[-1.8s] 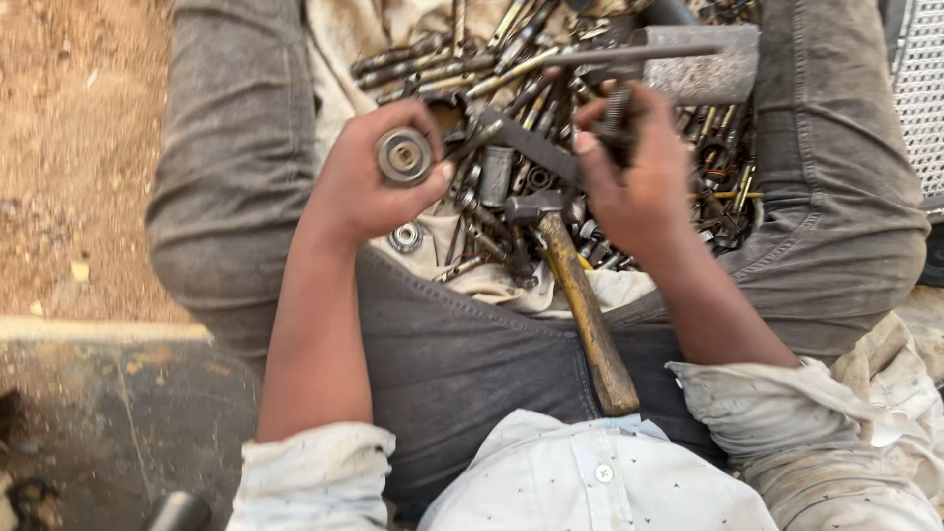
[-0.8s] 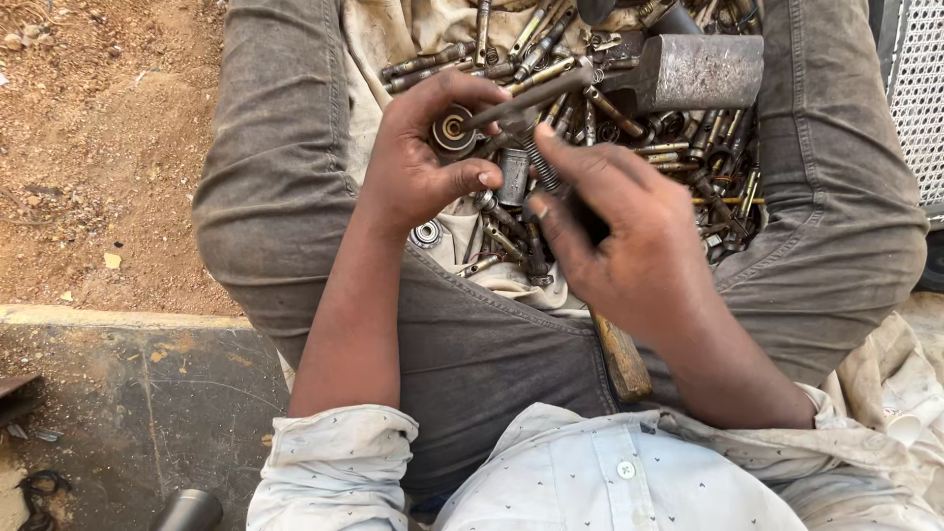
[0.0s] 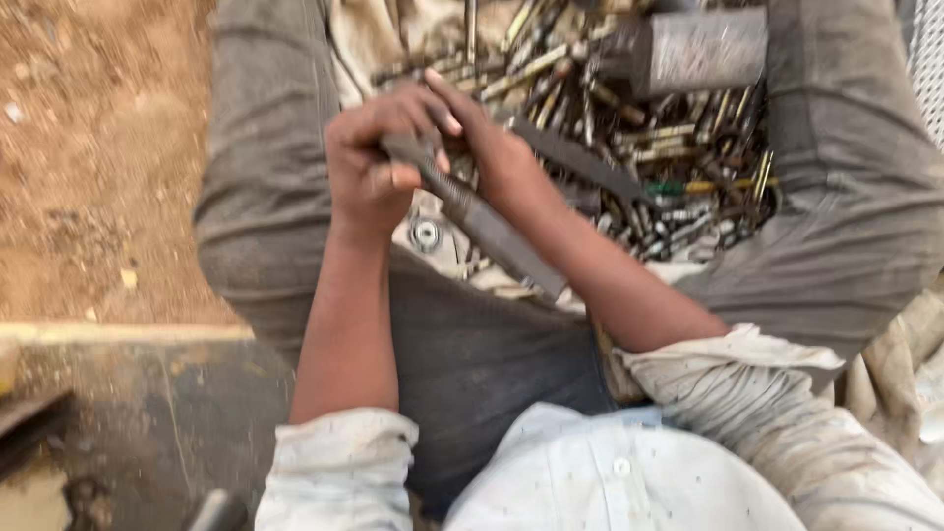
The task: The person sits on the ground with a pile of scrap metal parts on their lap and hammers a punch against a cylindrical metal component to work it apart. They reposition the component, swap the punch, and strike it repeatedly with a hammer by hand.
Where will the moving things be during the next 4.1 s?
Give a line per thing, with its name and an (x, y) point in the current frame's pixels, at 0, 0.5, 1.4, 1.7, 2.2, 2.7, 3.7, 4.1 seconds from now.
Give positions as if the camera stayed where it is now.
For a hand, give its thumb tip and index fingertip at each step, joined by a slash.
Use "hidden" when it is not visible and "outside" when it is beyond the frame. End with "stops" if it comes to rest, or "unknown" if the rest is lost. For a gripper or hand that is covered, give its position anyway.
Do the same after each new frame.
hollow steel tube: (433, 153) (438, 155) (451, 160) (445, 169) (444, 182) (441, 196) stops
metal shaft with shiny bearing: (431, 144) (435, 147) (448, 151) (441, 162) (440, 174) (440, 188) stops
T-handled bearing puller: (469, 209) (256, 336) (369, 329) (378, 227) (404, 180) (401, 205) (399, 196) (398, 190)
wooden-handled hammer: (608, 347) (608, 347) (608, 347) (608, 347) (608, 347) (608, 347) (608, 347) (600, 301)
left hand: (419, 198)/(426, 162) (83, 514)/(79, 394) (394, 313)/(379, 282) (407, 236)/(387, 227) (426, 198)/(398, 205) (423, 220)/(394, 227) (420, 215)/(397, 218) (416, 212)/(395, 226)
right hand: (445, 157)/(440, 75) (437, 175)/(429, 111) (444, 179)/(448, 109) (440, 186)/(437, 122) (437, 196)/(426, 140) (438, 204)/(420, 149) (435, 197)/(416, 142) (519, 211)/(526, 131)

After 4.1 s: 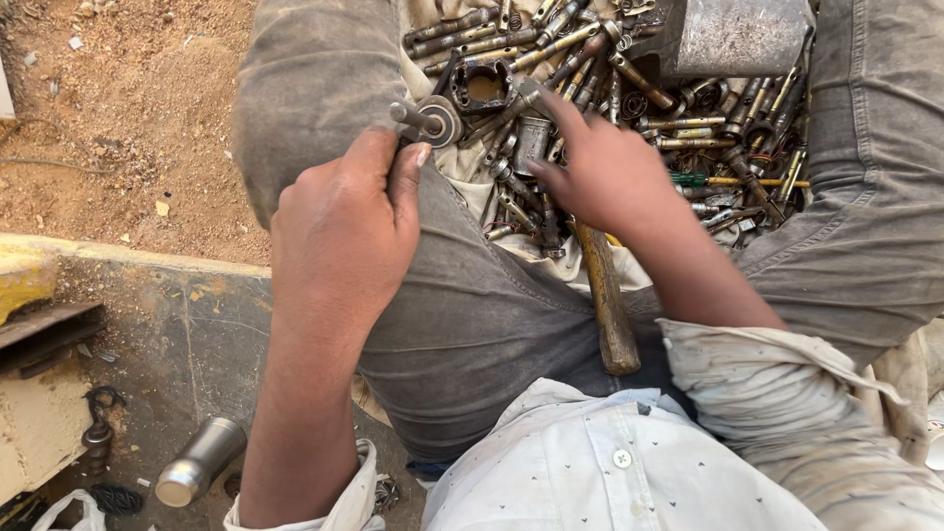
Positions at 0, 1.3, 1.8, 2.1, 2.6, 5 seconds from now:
hollow steel tube: (440, 128) (440, 128) (440, 128) (440, 128) (449, 138) (647, 126)
T-handled bearing puller: (404, 124) hidden (428, 124) (424, 118) (406, 151) (454, 294)
wooden-handled hammer: (599, 268) (687, 264) (661, 226) (638, 210) (600, 243) (600, 243)
left hand: (419, 147)/(399, 161) (450, 146)/(433, 156) (438, 141)/(413, 146) (447, 135)/(431, 139) (440, 165)/(428, 179) (533, 105)/(565, 55)
right hand: (530, 175)/(546, 95) (616, 160)/(601, 9) (623, 146)/(642, 44) (590, 166)/(623, 91) (457, 195)/(453, 94) (687, 46)/(709, 44)

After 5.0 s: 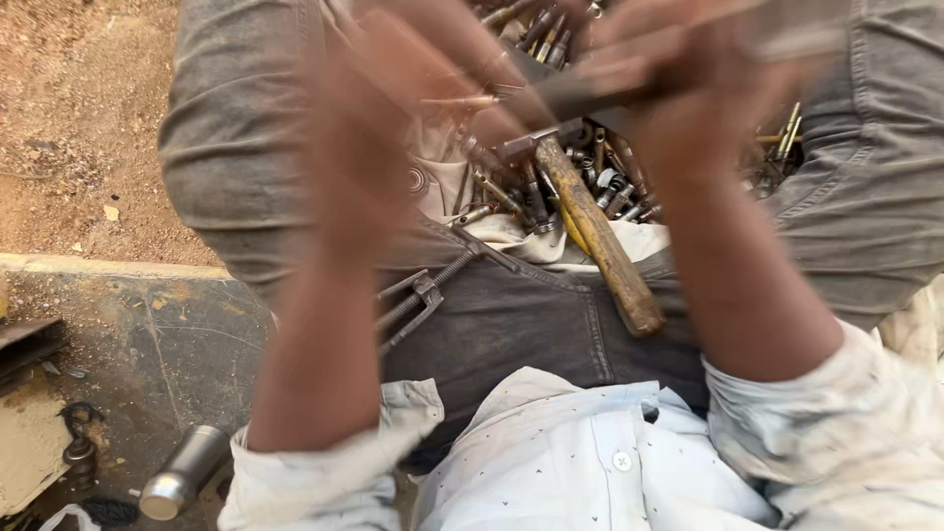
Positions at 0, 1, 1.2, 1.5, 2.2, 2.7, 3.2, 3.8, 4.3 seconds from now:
hollow steel tube: (605, 86) (415, 88) (345, 47) (355, 47) (399, 68) stops
wooden-handled hammer: (586, 221) (586, 221) (586, 221) (586, 221) (586, 221) (586, 221) (588, 217) (613, 82) (605, 89)
rusty shaft with open bearing: hidden hidden hidden hidden (524, 104) (408, 49) (430, 64) (433, 65) (431, 49)
left hand: (471, 67)/(511, 1) (422, 161)/(446, 85) (409, 109)/(400, 69) (429, 65)/(410, 55) (459, 100)/(439, 80) (461, 98)/(453, 60) (465, 90)/(438, 71) (472, 94)/(442, 80) (471, 83)/(463, 54)
right hand: outside (425, 135)/(436, 44) (444, 145)/(458, 95) (470, 156)/(457, 147) (532, 117)/(530, 68) (434, 96)/(409, 46) (537, 196)/(577, 95) (611, 49)/outside (598, 80)/(577, 5)

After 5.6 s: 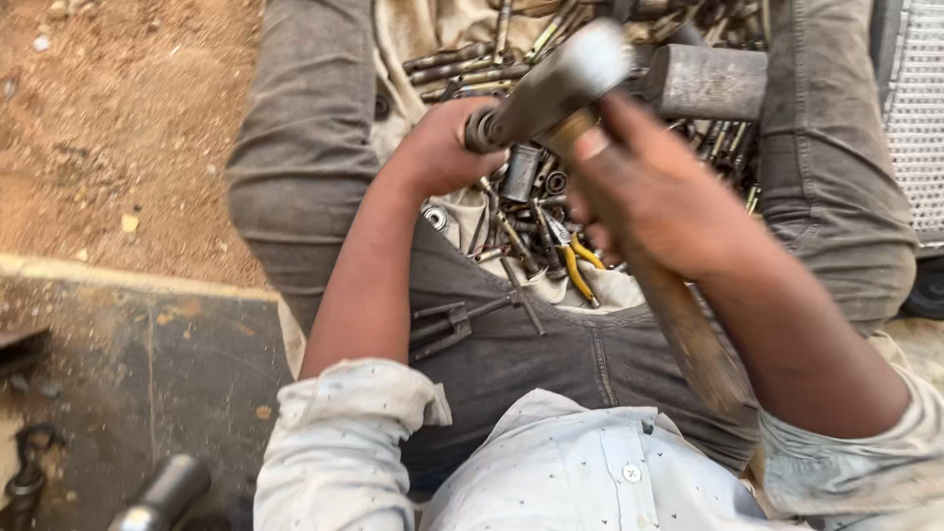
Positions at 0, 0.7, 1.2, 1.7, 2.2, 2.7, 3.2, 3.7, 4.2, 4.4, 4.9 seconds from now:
hollow steel tube: (478, 134) (482, 134) (474, 130) (482, 135) (529, 129) (569, 140) (544, 161) (522, 170) (523, 182) (527, 183) (519, 223)
T-handled bearing puller: (466, 316) (466, 316) (466, 316) (466, 316) (484, 304) (459, 307) (423, 168) (394, 215) (389, 217) (386, 217) (394, 221)
wooden-handled hammer: (631, 221) (689, 197) (642, 262) (607, 297) (607, 297) (607, 297) (607, 297) (607, 297) (607, 297) (607, 297) (597, 297)
rusty shaft with open bearing: (485, 128) (490, 126) (481, 117) (478, 131) (492, 126) (506, 129) (488, 148) (470, 159) (472, 165) stops
left hand: (513, 157)/(521, 120) (516, 150)/(513, 126) (513, 148)/(517, 103) (502, 160)/(502, 121) (510, 351)/(486, 285) (510, 285)/(501, 278) (471, 157)/(443, 136) (472, 169)/(451, 130) (474, 163)/(448, 154) (470, 161)/(438, 162) (477, 160)/(439, 159)
right hand: (592, 152)/(579, 132) (696, 126)/(665, 72) (608, 204)/(637, 154) (493, 183)/(505, 103) (468, 161)/(488, 98) (487, 168)/(496, 102) (472, 183)/(479, 118) (458, 188)/(464, 129) (461, 187)/(465, 134) (462, 194)/(464, 136) (555, 269)/(578, 188)

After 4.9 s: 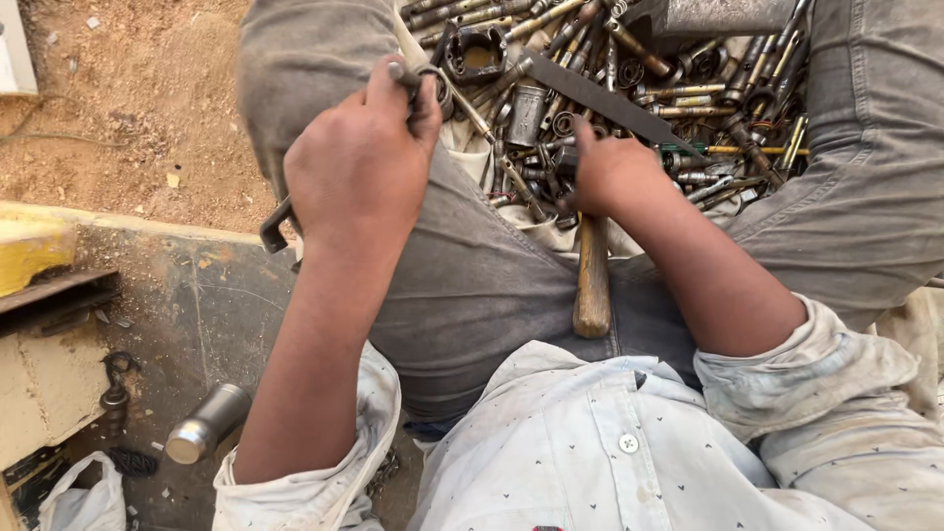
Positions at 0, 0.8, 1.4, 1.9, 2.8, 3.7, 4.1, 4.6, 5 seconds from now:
hollow steel tube: (434, 93) (434, 93) (434, 93) (419, 40) (454, 12) outside outside hidden hidden
T-handled bearing puller: (351, 148) (351, 149) (334, 163) (324, 162) (421, 19) (406, 3) outside stops
wooden-handled hammer: (592, 236) hidden (707, 163) (591, 190) stops
rusty shaft with open bearing: (431, 87) (431, 87) (431, 87) (412, 148) (462, 137) (496, 18) (503, 18) hidden hidden
steel punch: hidden hidden hidden hidden hidden hidden (418, 7) (455, 18) (355, 27)
left hand: (428, 81)/(394, 85) (437, 75)/(407, 76) (419, 107)/(382, 127) (356, 141)/(344, 135) outside (446, 70)/(452, 24) (441, 20)/outside (480, 37)/outside (389, 31)/(411, 39)
right hand: (557, 212)/(585, 127) (564, 169)/outside (667, 82)/(709, 27) (439, 175)/(397, 124) (472, 182)/(434, 138) (450, 99)/(459, 38) (454, 96)/(462, 35) (439, 122)/(430, 84) (436, 123)/(436, 69)

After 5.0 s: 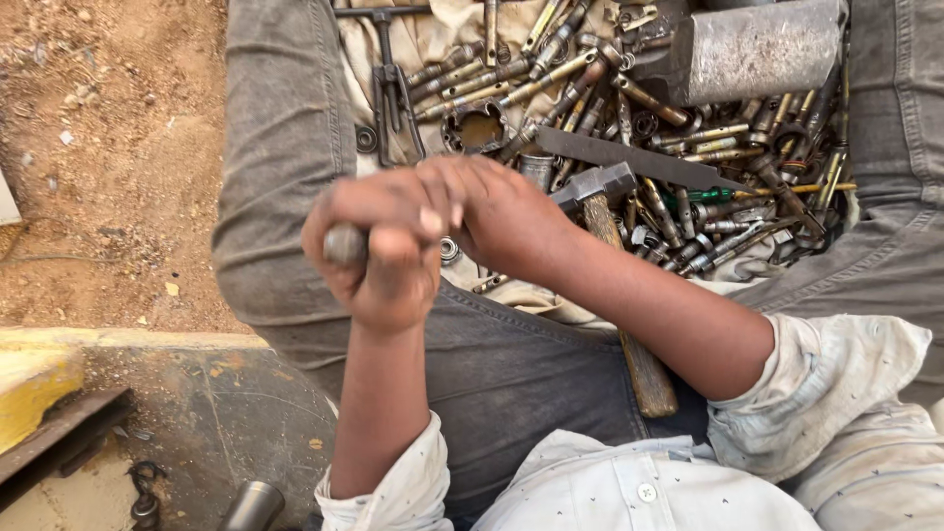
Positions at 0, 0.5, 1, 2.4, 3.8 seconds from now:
wooden-handled hammer: (619, 280) (619, 280) (619, 280) (893, 361) outside
steel punch: (351, 243) (370, 234) (347, 230) (476, 175) (474, 151)
left hand: (393, 256)/(416, 225) (412, 256)/(422, 210) (365, 269)/(389, 213) (510, 156)/(490, 161) (500, 135)/(486, 168)
right hand: (442, 220)/(436, 166) (436, 232)/(440, 192) (435, 237)/(434, 183) (821, 310)/(742, 225) outside/(911, 152)

